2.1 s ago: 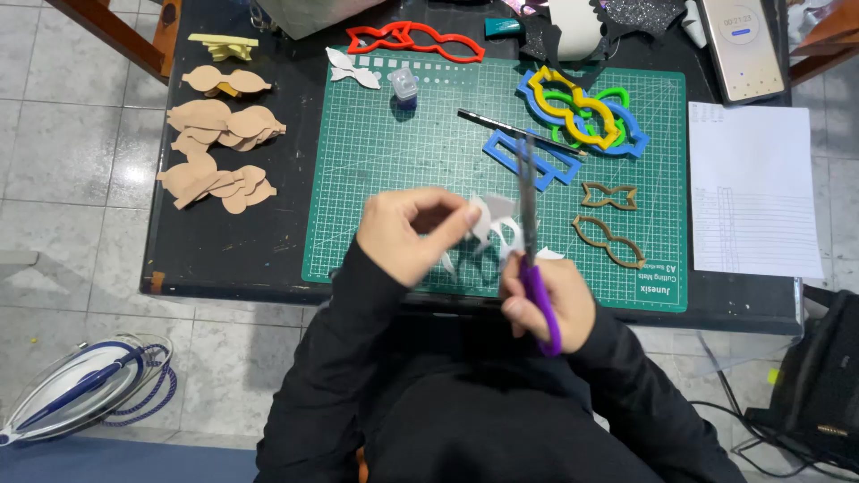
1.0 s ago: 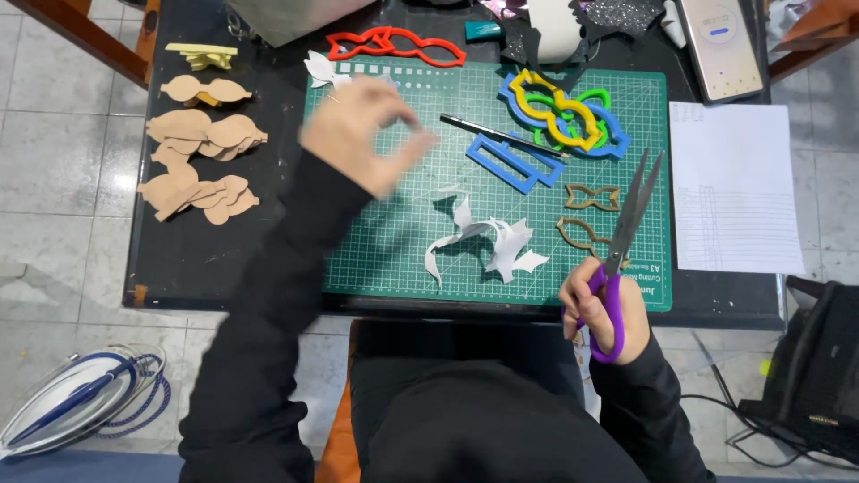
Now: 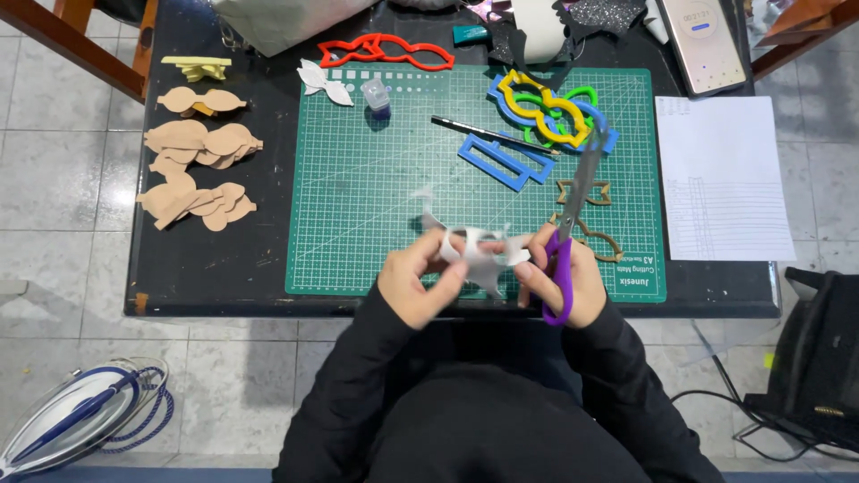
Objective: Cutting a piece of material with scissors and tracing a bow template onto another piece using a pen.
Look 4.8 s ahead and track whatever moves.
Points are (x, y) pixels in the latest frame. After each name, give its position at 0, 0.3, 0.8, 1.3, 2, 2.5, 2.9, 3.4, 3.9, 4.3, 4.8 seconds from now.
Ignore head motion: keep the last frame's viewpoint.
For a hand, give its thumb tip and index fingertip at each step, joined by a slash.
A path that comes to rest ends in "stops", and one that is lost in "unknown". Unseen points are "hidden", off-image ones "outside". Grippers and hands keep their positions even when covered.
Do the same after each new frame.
purple-handled scissors: (565, 231) (554, 248) (543, 236) (564, 230) (512, 196) (488, 332) (476, 322) stops
large white material piece: (478, 259) (458, 251) (459, 257) (461, 263) (444, 245) (419, 224) (433, 242) (437, 247) stops
left hand: (466, 270)/(465, 253) (474, 295)/(471, 266) (458, 301)/(445, 301) (452, 295)/(440, 246) (449, 274)/(442, 273) (423, 244)/(425, 250) (440, 266)/(434, 276) (447, 272)/(435, 287) (447, 276)/(439, 289) (449, 278)/(438, 291) (448, 272)/(440, 284)
right hand: (514, 262)/(538, 270) (493, 287)/(531, 287) (502, 268)/(518, 272) (502, 252)/(535, 259) (462, 232)/(494, 230) (490, 391)/(494, 377) (468, 369)/(476, 352) (463, 369)/(476, 351) (463, 370)/(481, 356) stops

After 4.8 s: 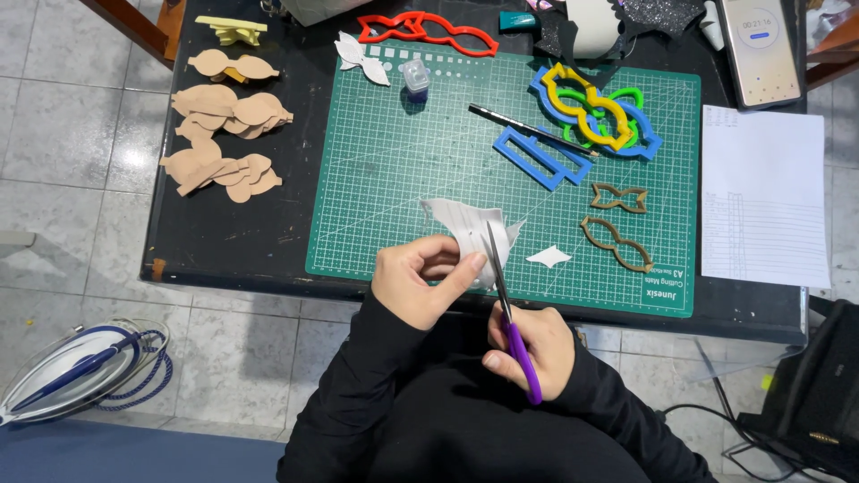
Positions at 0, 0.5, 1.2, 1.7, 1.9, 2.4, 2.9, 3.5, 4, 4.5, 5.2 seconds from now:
purple-handled scissors: (505, 310) (507, 309) (507, 306) (510, 305) (511, 304) (511, 304) (511, 301) (511, 300) (508, 293) (507, 264) (619, 238)
large white material piece: (472, 236) (475, 239) (477, 241) (481, 250) (481, 249) (481, 251) (483, 259) (483, 260) (482, 262) (471, 240) (435, 229)
jagged white offcut: hidden hidden hidden hidden hidden hidden hidden hidden hidden (520, 219) (521, 269)
left hand: (481, 257)/(469, 268) (485, 265)/(468, 281) (482, 257)/(475, 261) (487, 260)/(468, 277) (488, 260)/(470, 275) (489, 260)/(471, 277) (492, 255)/(454, 284) (492, 256)/(446, 287) (484, 256)/(460, 279) (483, 238)/(454, 263) (449, 233)/(434, 233)
right hand: (485, 356)/(506, 349) (485, 356)/(505, 345) (485, 355)/(507, 347) (489, 356)/(506, 340) (489, 354)/(509, 343) (487, 354)/(512, 347) (488, 355)/(505, 337) (486, 349)/(506, 341) (479, 343)/(502, 331) (479, 305)/(503, 305) (564, 265)/(599, 265)

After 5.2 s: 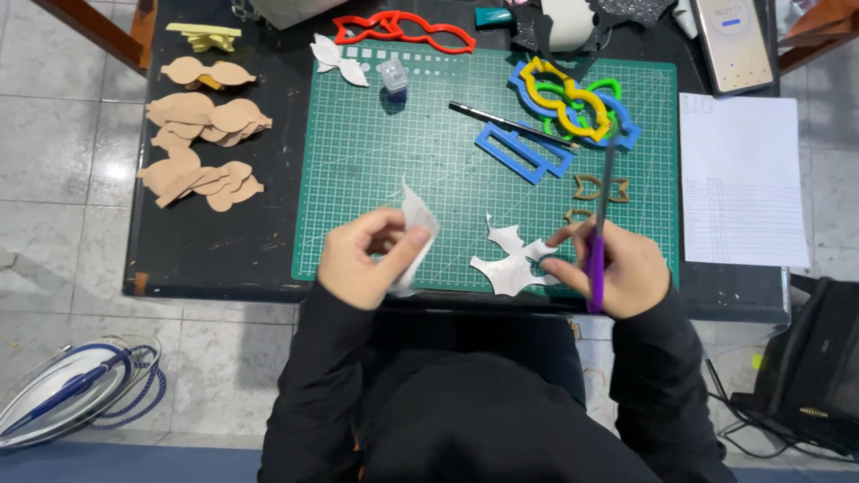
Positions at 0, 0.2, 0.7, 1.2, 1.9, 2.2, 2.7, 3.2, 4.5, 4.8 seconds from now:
purple-handled scissors: (599, 231) (576, 247) (545, 237) (725, 347) (577, 222) (579, 221) (536, 315) (522, 296) (525, 298) (531, 304)
large white material piece: (416, 231) (421, 246) (458, 255) (482, 250) (485, 260) (479, 268) (460, 256) (470, 261) (483, 234) (483, 225)
small white diamond-shaped scrap: (540, 250) (542, 249) (617, 325) (681, 389) hidden hidden hidden hidden hidden hidden
jagged white offcut: (506, 266) (506, 266) (509, 259) (641, 373) hidden hidden hidden hidden hidden hidden
left hand: (430, 234)/(416, 235) (424, 253)/(420, 253) (468, 263)/(458, 260) (483, 254)/(478, 259) (502, 277)/(478, 292) (530, 309)/(507, 258) (498, 249)/(501, 250) (510, 258)/(495, 272) (512, 256)/(495, 243) (506, 255)/(485, 204)
right hand: (547, 260)/(581, 258) (542, 273)/(574, 268) (523, 271)/(547, 247) (695, 382)/(712, 352) (522, 250)/(551, 244) (525, 252)/(555, 245) (523, 362)/(523, 342) (503, 343)/(508, 330) (496, 339)/(511, 329) (513, 357)/(526, 339)

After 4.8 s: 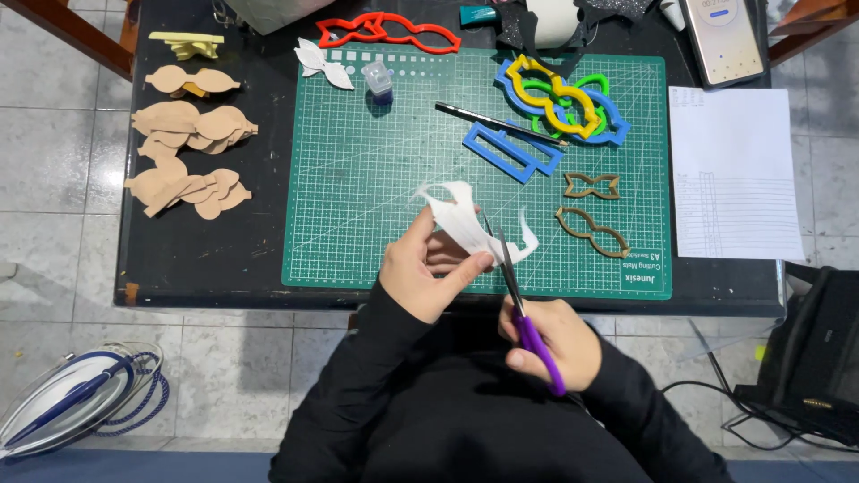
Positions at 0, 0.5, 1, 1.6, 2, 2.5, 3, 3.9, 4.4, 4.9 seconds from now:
large white material piece: (466, 228) (471, 235) (473, 235) (475, 237) (475, 237) (478, 237) (480, 239) (483, 243) (487, 250) (487, 251)
left hand: (489, 257)/(468, 207) (489, 271)/(468, 196) (489, 275)/(471, 198) (489, 277)/(473, 200) (490, 278)/(474, 201) (487, 268)/(468, 193) (489, 271)/(472, 195) (485, 265)/(469, 189) (493, 272)/(476, 196) (491, 272)/(474, 196)
right hand: (500, 360)/(515, 340) (514, 370)/(526, 345) (511, 372)/(526, 347) (512, 370)/(533, 351) (511, 369)/(536, 355) (511, 366)/(535, 350) stops

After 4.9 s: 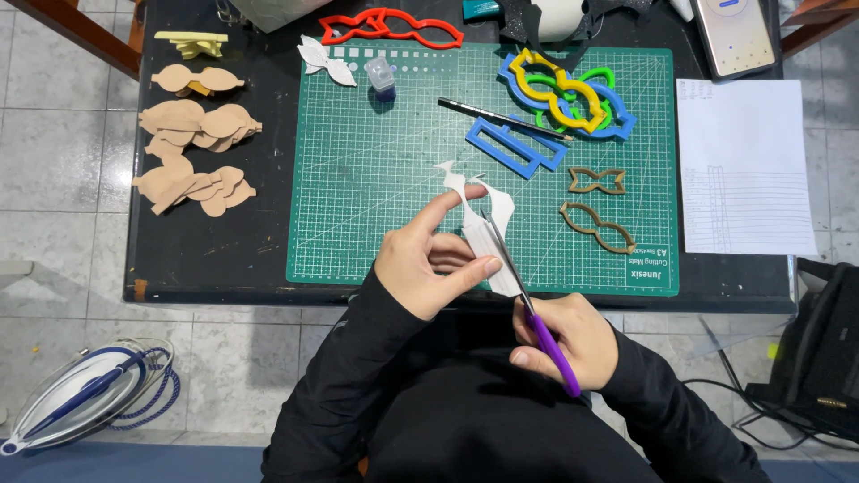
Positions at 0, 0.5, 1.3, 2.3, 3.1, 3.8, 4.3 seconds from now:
large white material piece: (487, 246) (489, 250) (496, 263) (505, 271) (489, 259) (464, 238) (472, 254)
left hand: (491, 267)/(475, 190) (491, 247)/(486, 240) (499, 255)/(488, 265) (503, 255)/(497, 260) (496, 246)/(497, 243) (484, 239)/(484, 250) (500, 251)/(501, 263)
right hand: (509, 356)/(537, 345) (504, 357)/(532, 347) (506, 359)/(534, 347) (504, 354)/(530, 342) (508, 336)/(533, 331) (520, 369)/(538, 347) (501, 357)/(515, 333)

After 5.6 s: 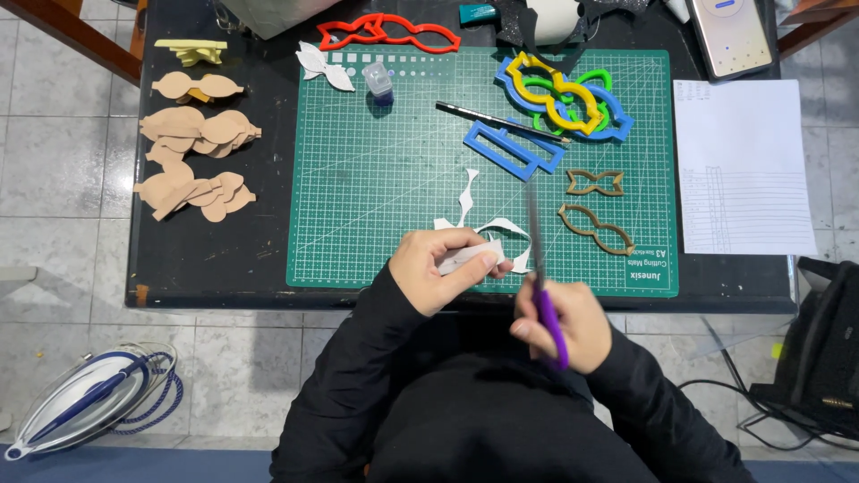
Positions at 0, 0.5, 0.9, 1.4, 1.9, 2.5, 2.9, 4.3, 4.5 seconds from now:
purple-handled scissors: (540, 282) (542, 243) (551, 241) (519, 315) (511, 304) stops
large white material piece: (471, 258) (496, 241) (504, 234) (475, 209) (500, 224) (500, 229) (499, 230) (502, 240) (502, 241)
left hand: (497, 255)/(502, 267) (483, 263)/(476, 218) (490, 268)/(490, 258) (474, 243)/(475, 239) (490, 257)/(492, 255) stops
right hand: (507, 325)/(525, 323) (505, 276)/(509, 268) (513, 271)/(516, 265) (507, 361)/(510, 346) (484, 354)/(495, 330) (483, 355)/(499, 335) (485, 356)/(503, 340) stops

